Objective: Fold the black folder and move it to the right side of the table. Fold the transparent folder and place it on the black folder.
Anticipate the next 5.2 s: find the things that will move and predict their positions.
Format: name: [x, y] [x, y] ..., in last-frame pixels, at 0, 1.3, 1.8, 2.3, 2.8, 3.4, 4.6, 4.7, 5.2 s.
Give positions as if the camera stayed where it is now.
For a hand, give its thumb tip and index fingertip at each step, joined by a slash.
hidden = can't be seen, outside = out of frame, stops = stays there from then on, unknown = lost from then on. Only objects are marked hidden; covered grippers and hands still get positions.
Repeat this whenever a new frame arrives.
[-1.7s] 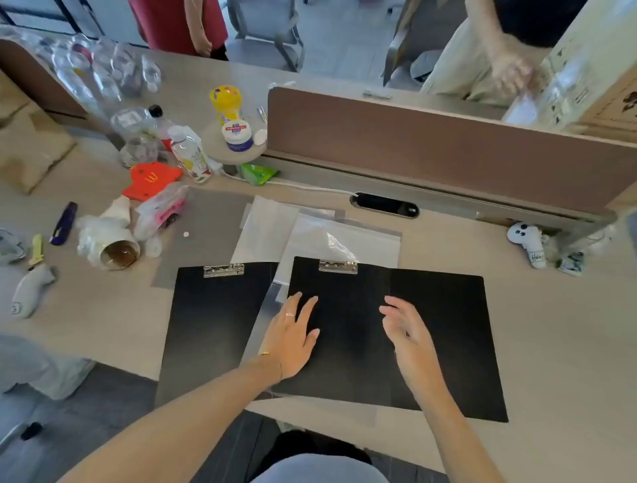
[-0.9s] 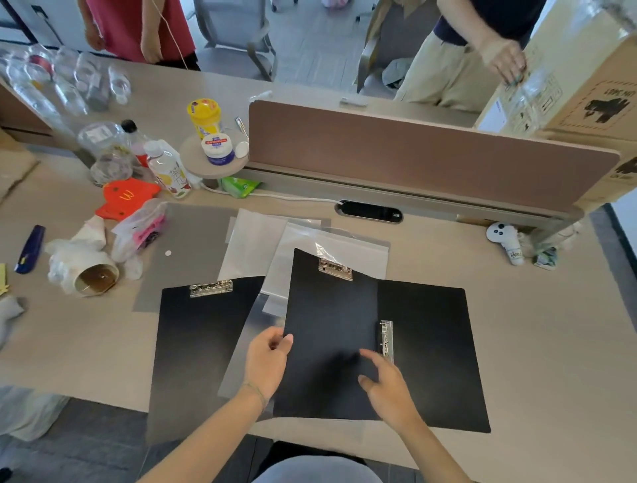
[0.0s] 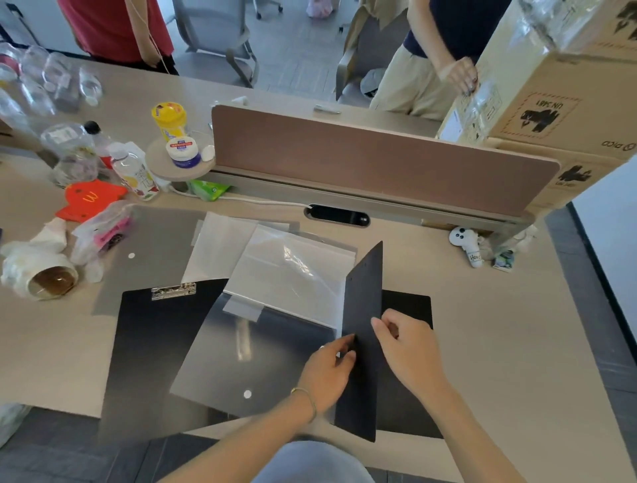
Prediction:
black clip folder: [378, 354] [426, 340] [448, 335] [467, 330] stops
translucent plastic folder: [274, 319] [274, 319] [274, 319] [274, 319] [274, 319] [277, 313] [296, 272] [298, 269] [294, 275]
left hand: [353, 352]/[354, 333] [421, 374]/[408, 330] [448, 367]/[438, 326] [399, 350]/[389, 315] [248, 350]/[233, 325] [207, 335]/[202, 313] [237, 293]/[231, 275] [235, 294]/[238, 280] [248, 301]/[230, 292]
right hand: [373, 319]/[382, 340] [459, 392]/[464, 366] [487, 387]/[493, 362] [435, 359]/[433, 331] [351, 363]/[343, 335] [349, 354]/[334, 333] [346, 300]/[347, 311] [347, 296]/[350, 307] [349, 290]/[349, 298]

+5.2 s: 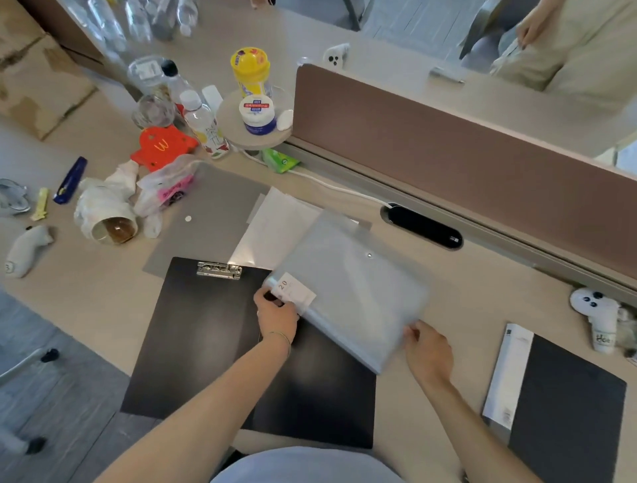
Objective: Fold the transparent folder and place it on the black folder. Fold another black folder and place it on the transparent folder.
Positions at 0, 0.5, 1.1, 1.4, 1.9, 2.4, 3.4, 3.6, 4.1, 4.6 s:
translucent plastic folder: [348, 289] [353, 285] [355, 281] [377, 316] [437, 368] [535, 414] [552, 441] [546, 437] [541, 435] [540, 414]
left hand: [290, 308]/[274, 290] [320, 296]/[312, 286] [307, 282]/[305, 261] [329, 290]/[331, 277] [420, 334]/[429, 332] [509, 367]/[509, 363] [506, 416]/[518, 399] [508, 409]/[506, 389] [512, 408]/[504, 374] [504, 414]/[500, 368]
right hand: [410, 330]/[407, 342] [394, 336]/[392, 339] [452, 329]/[430, 326] [449, 370]/[424, 342] [510, 402]/[492, 389] [627, 468]/[626, 440] outside/[629, 453] outside/[627, 451] outside/[629, 457] [595, 466]/[620, 427]

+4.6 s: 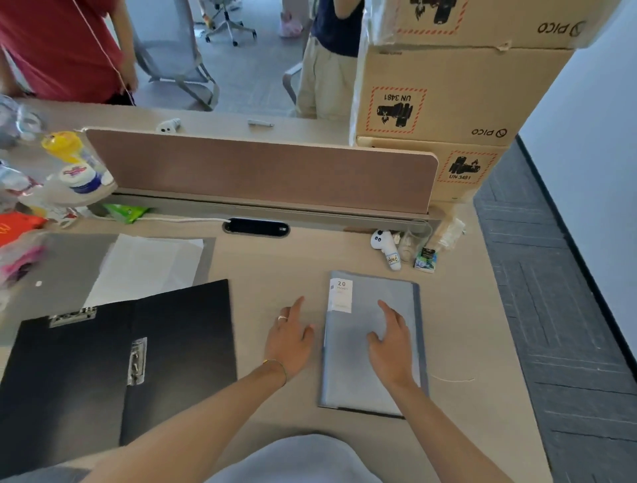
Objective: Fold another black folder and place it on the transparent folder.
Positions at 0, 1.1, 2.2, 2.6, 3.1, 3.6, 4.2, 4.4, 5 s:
black clip folder: [124, 370] [124, 370] [114, 363] [104, 366] [172, 350] [199, 355] [198, 344] [205, 337] [318, 325]
left hand: [307, 325]/[300, 295] [42, 376]/[28, 358] outside outside/[5, 340] [131, 351]/[134, 332] [135, 350]/[128, 339] [131, 337]/[136, 331] [136, 331]/[146, 323] [270, 298]/[276, 297]
right hand: [374, 335]/[382, 303] [114, 359]/[115, 324] [85, 385]/[97, 361] [8, 336]/[15, 361] [146, 321]/[149, 326] [221, 342]/[227, 318] [229, 339]/[235, 317] [241, 321]/[244, 298] [363, 323]/[365, 298]

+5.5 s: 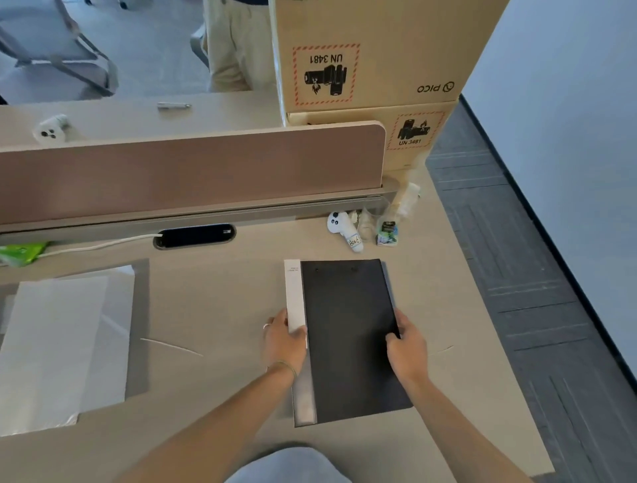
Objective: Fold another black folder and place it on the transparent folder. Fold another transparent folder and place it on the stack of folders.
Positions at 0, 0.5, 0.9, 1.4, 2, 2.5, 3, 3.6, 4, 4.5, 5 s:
black clip folder: [346, 339] [345, 336] [345, 303] stops
translucent plastic folder: [55, 351] [55, 351] [55, 351] [55, 351] [55, 351] [55, 351] [49, 353] [47, 352] [37, 361] outside [72, 352]
left hand: [301, 332]/[305, 319] [301, 330]/[292, 305] [274, 304]/[259, 283] [121, 353]/[106, 331] outside outside outside outside outside outside [24, 369]/[29, 362]
right hand: [393, 341]/[388, 309] [385, 341]/[390, 312] [346, 323]/[345, 292] [207, 347]/[191, 310] [50, 359]/[32, 327] outside [22, 366]/[24, 357] [34, 376]/[12, 363] [46, 385]/[20, 368] outside [40, 354]/[3, 318]

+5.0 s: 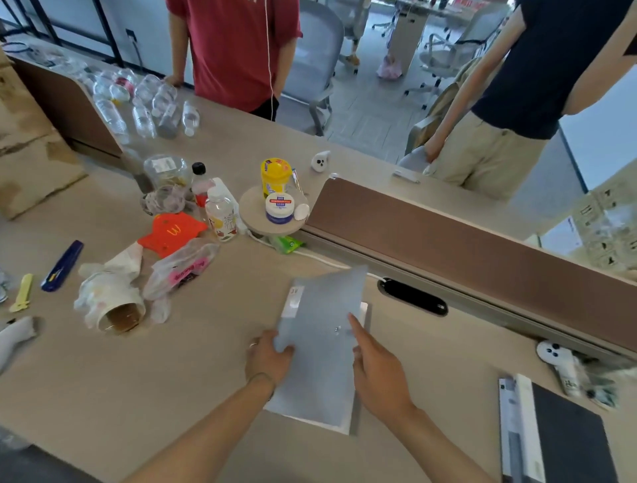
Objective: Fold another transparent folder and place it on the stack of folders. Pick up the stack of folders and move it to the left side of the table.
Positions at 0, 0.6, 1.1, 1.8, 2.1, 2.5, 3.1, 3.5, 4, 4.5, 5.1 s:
translucent plastic folder: [509, 426] [509, 426] [509, 426] hidden hidden hidden hidden hidden [600, 482] [620, 434] [621, 350]
black clip folder: [567, 436] [567, 436] [567, 436] [567, 436] [567, 436] hidden hidden hidden [591, 481] [617, 446] [619, 357]
translucent plastic folder: [318, 351] [322, 354] [325, 351] [435, 386] [538, 450] outside outside outside [607, 482] [620, 461] [611, 416]
left hand: [294, 348]/[283, 339] [281, 363]/[276, 339] [300, 333]/[295, 326] [393, 355]/[392, 344] [486, 408]/[482, 394] [552, 463]/[543, 454] [538, 471]/[519, 440] [564, 465]/[538, 451] [608, 473]/[580, 426] [556, 431]/[555, 422] [566, 400]/[561, 371]
right hand: [360, 358]/[349, 316] [363, 391]/[349, 359] [372, 396]/[355, 365] [496, 416]/[495, 390] outside/[611, 449] outside outside outside outside outside outside

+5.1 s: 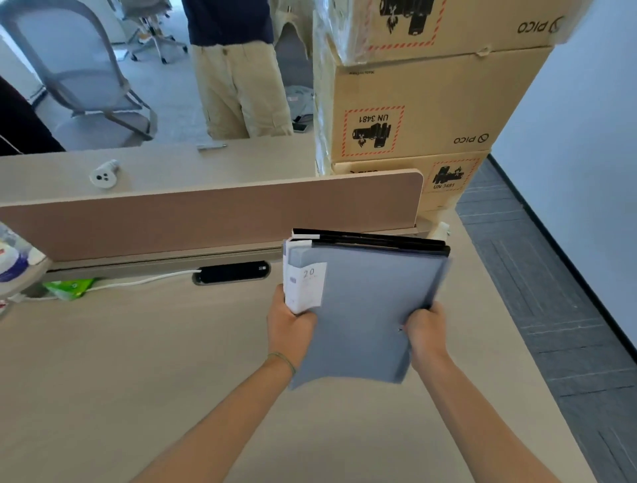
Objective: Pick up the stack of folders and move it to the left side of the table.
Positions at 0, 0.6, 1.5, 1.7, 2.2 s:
translucent plastic folder: [360, 309] [164, 384] [36, 378] [33, 378] [21, 377]
left hand: [308, 319]/[308, 291] [104, 394]/[106, 381] outside outside outside
right hand: [412, 327]/[404, 308] [201, 368]/[232, 303] [62, 372]/[109, 323] [62, 370]/[112, 321] [58, 364]/[100, 316]

